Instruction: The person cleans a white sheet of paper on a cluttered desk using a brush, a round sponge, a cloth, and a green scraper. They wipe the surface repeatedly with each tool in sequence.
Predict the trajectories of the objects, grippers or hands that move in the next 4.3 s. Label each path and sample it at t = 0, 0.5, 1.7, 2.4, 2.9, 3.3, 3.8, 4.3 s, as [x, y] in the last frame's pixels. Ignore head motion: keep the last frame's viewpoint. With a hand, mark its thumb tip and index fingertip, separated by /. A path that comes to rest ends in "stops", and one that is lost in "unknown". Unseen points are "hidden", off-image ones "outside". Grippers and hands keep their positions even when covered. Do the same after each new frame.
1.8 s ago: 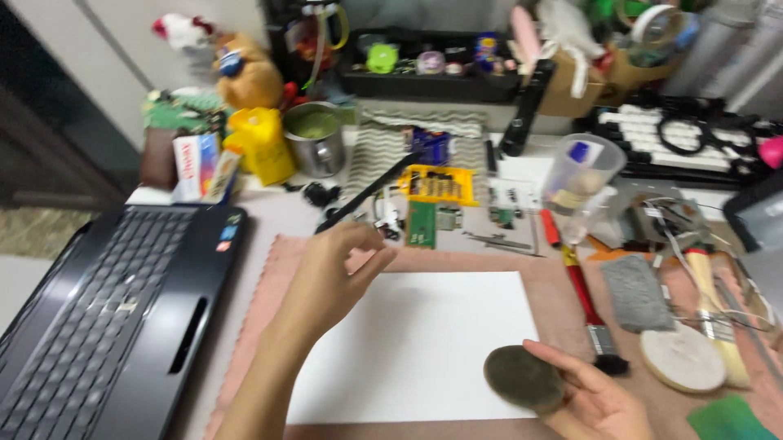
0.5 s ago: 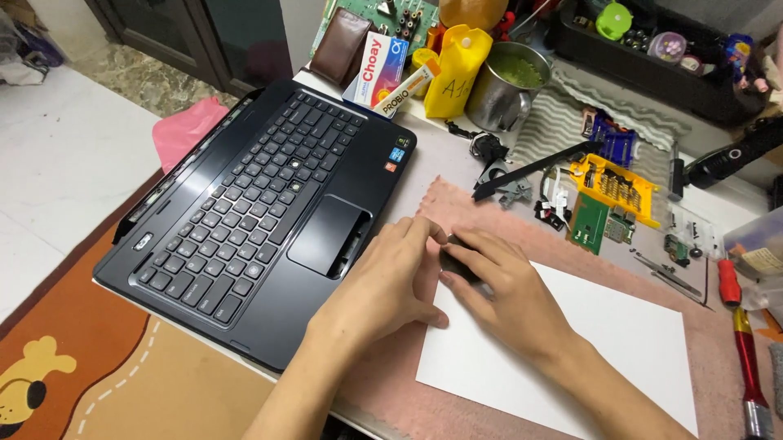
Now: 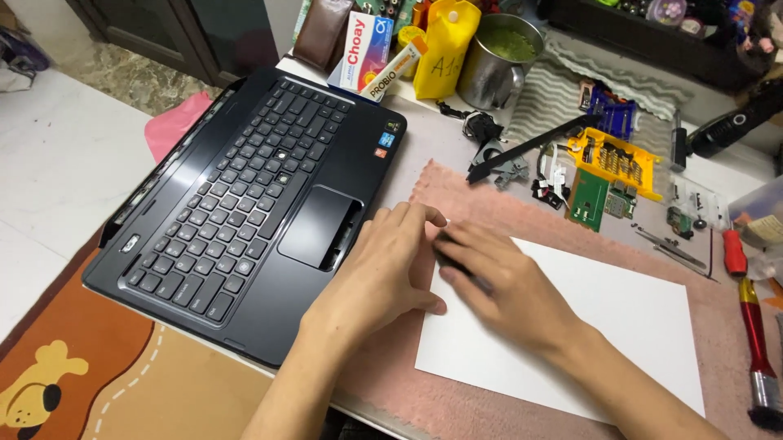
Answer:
dark round sponge: [455, 257] [465, 280] [552, 289] [583, 296] [608, 306] [617, 320] [682, 316] [673, 326]
left hand: [440, 315]/[440, 237] [437, 315]/[461, 215] [444, 319]/[469, 260] [480, 346]/[475, 276] [480, 347]/[475, 277] [477, 349]/[472, 276] [468, 350]/[459, 281] [441, 351]/[484, 259]
right hand: [443, 276]/[434, 243] [462, 310]/[444, 282] [547, 317]/[528, 300] [567, 323]/[556, 297] [585, 330]/[587, 297] [598, 340]/[593, 312] [657, 327]/[654, 298] [650, 342]/[647, 311]

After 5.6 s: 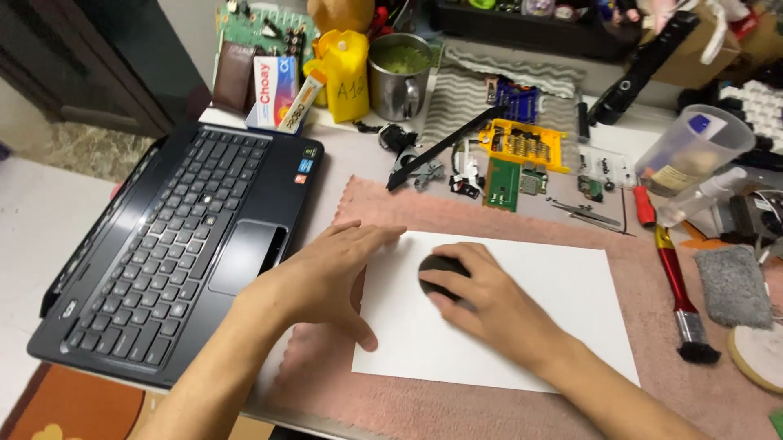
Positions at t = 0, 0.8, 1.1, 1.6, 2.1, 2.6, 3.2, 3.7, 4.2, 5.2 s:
dark round sponge: [444, 276] [529, 286] [549, 319] [595, 303] [601, 311] [388, 322] [419, 356] [496, 329] [518, 334] [393, 351]
left hand: [368, 352]/[402, 234] [362, 350]/[398, 248] [364, 352]/[400, 249] [357, 353]/[397, 247] [386, 308]/[400, 250] [386, 277]/[396, 250] [383, 279]/[397, 250] [384, 279]/[398, 253] [384, 277]/[398, 252] [388, 299]/[392, 272]
right hand: [432, 298]/[420, 279] [515, 309]/[500, 287] [541, 348]/[519, 324] [580, 320]/[563, 297] [591, 331]/[576, 301] [374, 350]/[364, 329] [412, 394]/[395, 367] [487, 363]/[477, 335] [506, 366]/[495, 341] [381, 387]/[368, 362]

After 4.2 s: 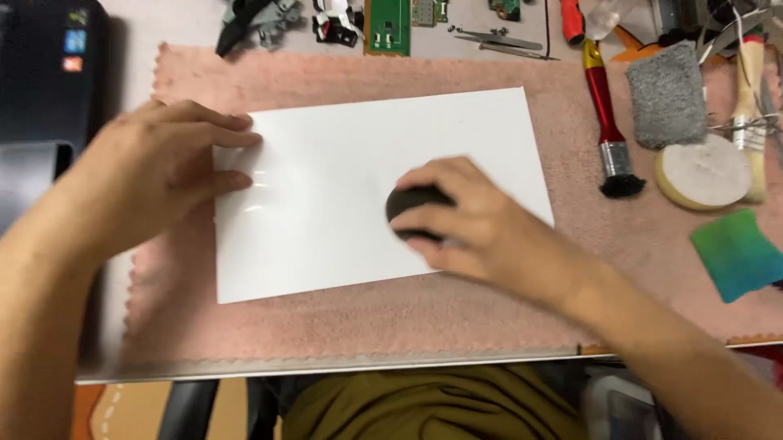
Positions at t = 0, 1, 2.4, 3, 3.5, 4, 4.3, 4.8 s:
dark round sponge: [420, 213] [250, 275] [565, 225] [331, 228] [321, 229] [559, 199] [400, 199] [330, 196]
left hand: [245, 181]/[256, 142] [248, 209]/[245, 171] [248, 217]/[250, 193] [262, 309]/[209, 174] [266, 302]/[210, 168] [271, 297]/[219, 162] [266, 282]/[220, 144] [268, 289]/[221, 146]
right hand: [409, 254]/[393, 229] [247, 319]/[218, 297] [557, 257]/[539, 227] [330, 274]/[293, 240] [312, 265]/[288, 243] [541, 220]/[520, 199] [389, 242]/[364, 209] [325, 229]/[295, 213]

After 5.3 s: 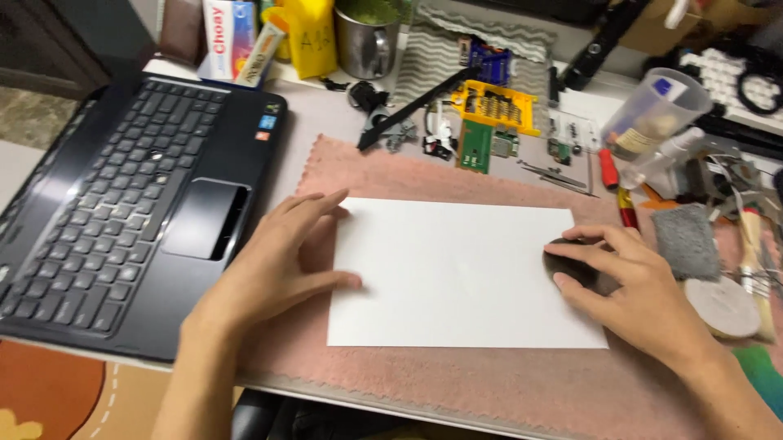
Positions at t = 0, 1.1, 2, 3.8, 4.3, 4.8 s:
dark round sponge: [571, 263] [576, 252] [397, 221] [588, 184] stops
grey cloth pad: [685, 242] [685, 242] [685, 242] [685, 242] [676, 231] [552, 243]
left hand: [359, 286]/[350, 191] [370, 284]/[351, 252] [364, 282]/[347, 249] unknown
right hand: [563, 280]/[547, 252] [566, 264]/[551, 252] [397, 240]/[381, 226] [725, 248]/[735, 228] [677, 224]/[697, 220] [538, 242]/[536, 232]

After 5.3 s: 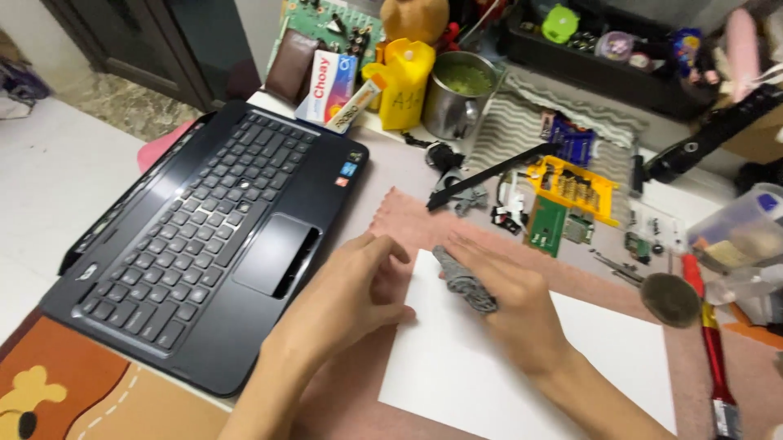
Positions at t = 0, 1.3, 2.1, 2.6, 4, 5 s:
grey cloth pad: [466, 280] [429, 293] [418, 353] outside [499, 354] [543, 406]
left hand: [409, 320]/[403, 274] [406, 330]/[418, 232] [386, 392]/[424, 259] [403, 328]/[418, 277] [432, 298]/[472, 277] [491, 318]/[512, 291]
right hand: [474, 294]/[448, 246] [465, 318]/[413, 257] [449, 369]/[400, 314] outside [530, 391]/[487, 320] outside/[526, 362]

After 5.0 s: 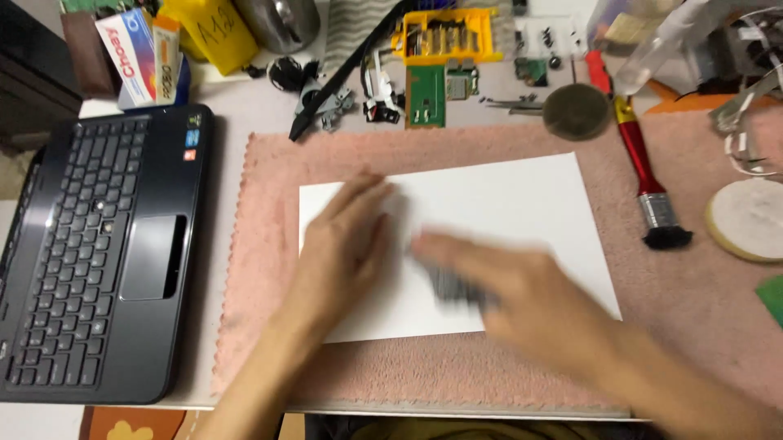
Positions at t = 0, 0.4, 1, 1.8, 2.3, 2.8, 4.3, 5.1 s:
grey cloth pad: [459, 281] [440, 218] [505, 375] [513, 313] [554, 199] [559, 309] [633, 259] [307, 321]
left hand: [381, 222]/[392, 184] [414, 225]/[420, 186] [402, 226]/[419, 198] [454, 219]/[464, 197] [491, 213]/[495, 190] [487, 213]/[497, 188] [504, 204]/[496, 199] [247, 284]/[259, 266]
right hand: [503, 308]/[417, 250] [471, 214]/[418, 185] [550, 383]/[462, 333] [569, 325]/[478, 283] [599, 222]/[521, 181] [618, 343]/[524, 281] [630, 257]/[629, 239] [282, 306]/[307, 299]

